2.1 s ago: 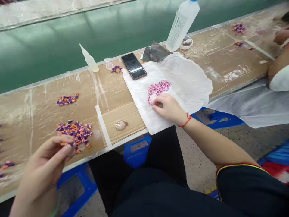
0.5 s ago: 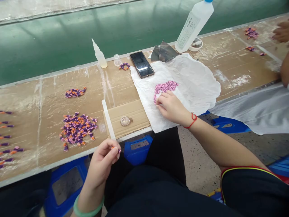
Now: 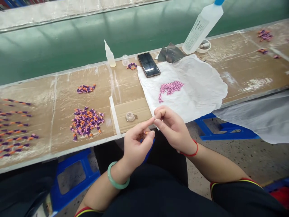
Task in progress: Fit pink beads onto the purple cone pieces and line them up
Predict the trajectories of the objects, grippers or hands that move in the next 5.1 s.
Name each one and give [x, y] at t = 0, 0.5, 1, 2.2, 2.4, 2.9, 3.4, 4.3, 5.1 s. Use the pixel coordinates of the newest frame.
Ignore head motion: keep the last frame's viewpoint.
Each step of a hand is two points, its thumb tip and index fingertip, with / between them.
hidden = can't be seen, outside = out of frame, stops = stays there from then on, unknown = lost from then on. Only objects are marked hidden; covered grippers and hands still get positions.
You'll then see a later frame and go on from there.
purple and orange cone piece: [148, 133] [152, 139] hidden hidden hidden [141, 137] [136, 136] [118, 139] [118, 143]
small pink bead: hidden hidden [153, 128] hidden hidden [152, 133] [146, 134] hidden [126, 138]
left hand: [156, 132]/[157, 121] [155, 134]/[154, 130] [158, 129]/[153, 131] [153, 138]/[153, 143] [151, 136]/[151, 141] [148, 136]/[148, 141] [142, 136]/[142, 141] [123, 137]/[121, 139] [118, 148]/[119, 144]
right hand: [154, 119]/[158, 125] [157, 125]/[152, 134] [154, 127]/[154, 130] [154, 135]/[159, 145] [154, 133]/[159, 143] [154, 133]/[158, 143] [149, 133]/[151, 141] [131, 114]/[136, 116] [126, 139]/[132, 144]

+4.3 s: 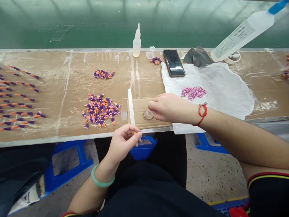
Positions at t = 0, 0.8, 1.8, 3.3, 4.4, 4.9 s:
purple and orange cone piece: [138, 135] [158, 142] [177, 169] [94, 162] hidden [96, 84]
small pink bead: hidden [166, 139] [182, 172] hidden hidden hidden
left hand: [145, 134]/[140, 135] [166, 150]/[153, 143] [187, 183]/[173, 172] [95, 167]/[98, 151] [96, 74]/[94, 73] [94, 80]/[92, 81]
right hand: [151, 111]/[158, 114] [166, 140]/[172, 146] [186, 166]/[194, 183] [182, 170]/[168, 151] [201, 111]/[193, 112] unknown

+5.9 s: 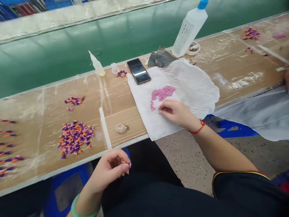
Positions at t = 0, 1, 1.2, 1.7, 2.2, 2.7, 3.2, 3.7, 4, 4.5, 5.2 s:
purple and orange cone piece: [127, 164] [130, 160] [136, 156] [148, 137] [154, 142] [142, 139] [144, 147] [142, 151] [127, 150] [117, 152] [103, 153]
small pink bead: hidden hidden hidden [152, 125] [152, 130] [151, 136] [151, 141] [147, 146] [139, 146] [127, 147] [108, 149]
left hand: [130, 164]/[127, 167] [130, 154]/[128, 161] [134, 151]/[133, 158] [154, 136]/[153, 124] [155, 138]/[154, 136] [149, 136]/[152, 140] [152, 143]/[147, 150] [150, 148]/[143, 153] [128, 149]/[127, 150] [117, 150]/[118, 152] [104, 156]/[104, 153]
right hand: [162, 112]/[161, 113] [158, 107]/[157, 109] [161, 107]/[161, 110] [153, 123]/[155, 128] [156, 131]/[151, 139] [150, 134]/[151, 135] [152, 138]/[151, 141] [150, 144]/[152, 152] [137, 134]/[140, 140] [123, 127]/[127, 127] [105, 148]/[112, 151]

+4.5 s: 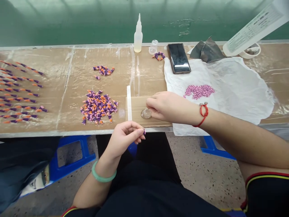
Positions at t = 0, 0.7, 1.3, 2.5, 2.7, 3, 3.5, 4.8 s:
purple and orange cone piece: [144, 132] [145, 127] [149, 129] [149, 125] [133, 117] hidden hidden hidden
small pink bead: [170, 130] [151, 125] [153, 130] [154, 125] hidden hidden hidden hidden
left hand: [146, 130]/[143, 133] [147, 130]/[144, 128] [152, 134]/[146, 130] [152, 127]/[147, 125] [133, 119]/[134, 121] [102, 87]/[104, 85] [98, 78]/[97, 79] [169, 132]/[165, 133]
right hand: [150, 110]/[155, 112] [149, 123]/[154, 128] [153, 129]/[156, 135] [171, 117]/[164, 120] [180, 111]/[173, 115] [186, 109]/[181, 111] [216, 100]/[210, 100] [194, 104]/[195, 107]

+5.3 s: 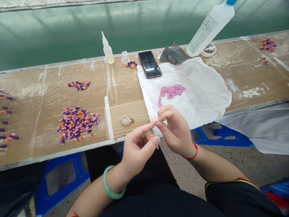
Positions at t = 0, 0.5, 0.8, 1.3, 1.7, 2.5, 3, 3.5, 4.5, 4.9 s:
purple and orange cone piece: [151, 138] [152, 138] [148, 138] [141, 139] [138, 141] [121, 138] [116, 137] [109, 139] [113, 143] [117, 141]
small pink bead: [157, 122] [154, 128] [152, 131] [149, 138] [146, 141] hidden hidden [117, 135] [118, 144] [122, 142]
left hand: [159, 138]/[159, 123] [155, 133]/[153, 133] [149, 132]/[150, 137] [149, 140]/[144, 146] [147, 146]/[143, 149] [123, 141]/[122, 140] [119, 139]/[118, 139] [110, 143]/[110, 141] [115, 148]/[115, 144] [119, 146]/[117, 143]
right hand: [157, 121]/[160, 125] [154, 128]/[155, 132] [149, 130]/[150, 133] [149, 135]/[150, 138] [151, 142]/[152, 148] [132, 117]/[136, 122] [126, 118]/[132, 120] [116, 133]/[120, 139] [123, 140]/[122, 149] [124, 138]/[124, 147]

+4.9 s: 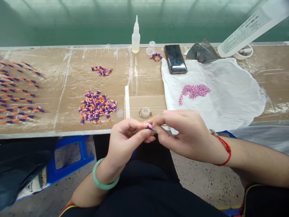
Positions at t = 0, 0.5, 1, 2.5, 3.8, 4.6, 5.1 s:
purple and orange cone piece: hidden hidden hidden [112, 118] [138, 137] [169, 127] [169, 130]
left hand: [156, 131]/[147, 129] [147, 125]/[154, 125] [93, 77]/[95, 77] [108, 119]/[106, 119] [138, 135]/[134, 140] [171, 126]/[170, 130] [170, 128]/[168, 134]
right hand: [156, 125]/[154, 134] [172, 113]/[165, 114] [185, 104]/[179, 106] [187, 105]/[187, 107] [178, 106]/[180, 108] [176, 122]/[179, 128] [178, 124]/[175, 133]

